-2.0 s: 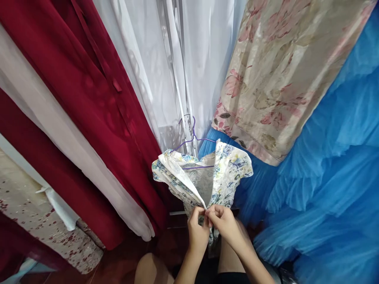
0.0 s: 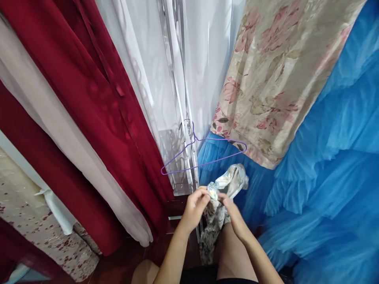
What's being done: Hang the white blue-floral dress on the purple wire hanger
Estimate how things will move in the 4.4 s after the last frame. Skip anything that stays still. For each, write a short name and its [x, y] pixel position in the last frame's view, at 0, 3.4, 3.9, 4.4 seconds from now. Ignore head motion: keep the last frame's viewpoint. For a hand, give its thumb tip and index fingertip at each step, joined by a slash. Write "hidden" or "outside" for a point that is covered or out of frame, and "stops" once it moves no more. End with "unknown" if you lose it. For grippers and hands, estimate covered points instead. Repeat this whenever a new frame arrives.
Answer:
white blue-floral dress: [218, 207] hidden hidden [182, 202]
purple wire hanger: [198, 151] hidden hidden [189, 154]

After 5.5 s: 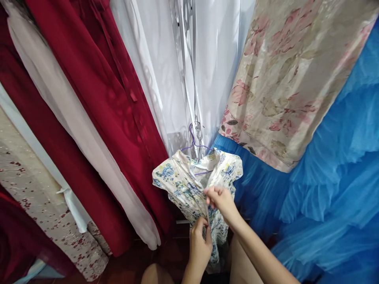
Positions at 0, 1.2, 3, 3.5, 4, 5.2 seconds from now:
white blue-floral dress: [198, 193] [203, 180] [213, 201] [213, 199] [205, 189] [196, 211]
purple wire hanger: [195, 155] [195, 155] [195, 155] [195, 155] [195, 152] [161, 159]
left hand: [207, 227]/[210, 228] [153, 173]/[153, 175] [191, 204]/[187, 214] [160, 193]/[158, 191] [166, 156]/[163, 153] [160, 159]/[163, 159]
right hand: [203, 188]/[207, 201] [202, 185]/[207, 191] [213, 157]/[211, 158] unknown

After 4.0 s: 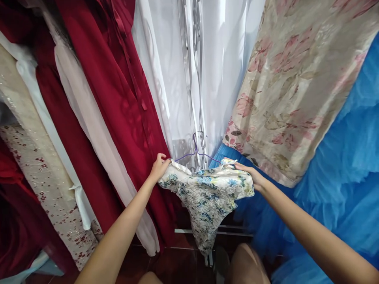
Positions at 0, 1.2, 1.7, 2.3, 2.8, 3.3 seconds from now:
white blue-floral dress: [205, 197] [195, 218] [185, 251] [203, 213] [203, 213] [206, 209]
purple wire hanger: [197, 159] [165, 164] [201, 199] [202, 160] [204, 164] [209, 162]
left hand: [170, 161]/[168, 158] [164, 163]/[167, 164] [223, 190]/[226, 183] [184, 220]/[181, 213] [191, 242]/[189, 233] unknown

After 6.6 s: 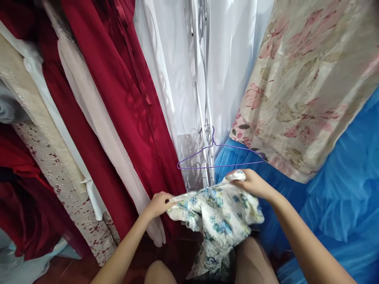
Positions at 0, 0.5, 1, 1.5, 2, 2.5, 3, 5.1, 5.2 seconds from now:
white blue-floral dress: [218, 219] [208, 198] [201, 205] [195, 210] [218, 203] [225, 199] [213, 198] hidden [206, 207]
left hand: [177, 200]/[173, 203] [178, 164]/[180, 161] [169, 165]/[173, 157] [179, 158]/[181, 146] [194, 156]/[195, 161] [182, 159]/[182, 165] [168, 171]/[172, 170] unknown
right hand: [232, 182]/[229, 178] [227, 174]/[226, 177] [222, 176]/[223, 182] [219, 183]/[217, 186] [255, 177]/[254, 163] unknown

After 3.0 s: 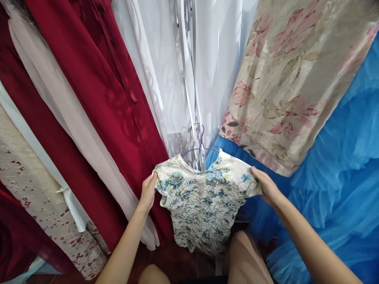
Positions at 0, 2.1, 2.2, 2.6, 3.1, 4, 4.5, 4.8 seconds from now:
white blue-floral dress: [205, 199] hidden [198, 208] [197, 205] [203, 198] [200, 195] [209, 194] [218, 217]
purple wire hanger: [202, 152] hidden [198, 158] [189, 161] stops
right hand: [251, 167]/[243, 172] [230, 233]/[227, 240] [215, 225]/[216, 227] [210, 220]/[214, 231] [207, 211]/[213, 225] [200, 176]/[204, 181] [214, 194]/[216, 201] [244, 215]/[247, 215]

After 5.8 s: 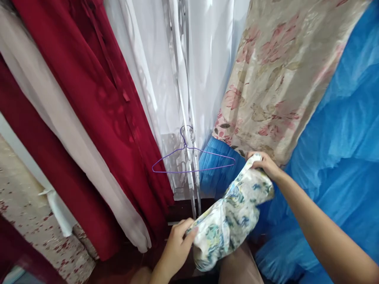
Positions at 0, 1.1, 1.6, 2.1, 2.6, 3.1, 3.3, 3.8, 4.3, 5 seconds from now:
white blue-floral dress: [232, 217] [193, 196] [195, 200] [149, 255] [171, 247] [168, 246] [162, 253] [160, 240] [194, 214] [196, 207]
purple wire hanger: [190, 158] [184, 153] [153, 153] [142, 197] [163, 194] [170, 191] [176, 190] [164, 193] [213, 157] [196, 158]
left hand: [195, 224]/[195, 235] [157, 155]/[155, 155] [156, 149]/[157, 158] [168, 152]/[188, 171] [189, 149]/[200, 161] [204, 159]/[208, 174] [197, 159]/[202, 174] [196, 167]/[205, 182] unknown
right hand: [246, 164]/[248, 162] [216, 162]/[214, 164] [212, 168]/[206, 174] [190, 182]/[186, 169] [196, 189]/[196, 196] [202, 223]/[205, 209] [170, 248]/[174, 238] [215, 209]/[213, 191] [235, 186]/[235, 162] [222, 194]/[221, 189]

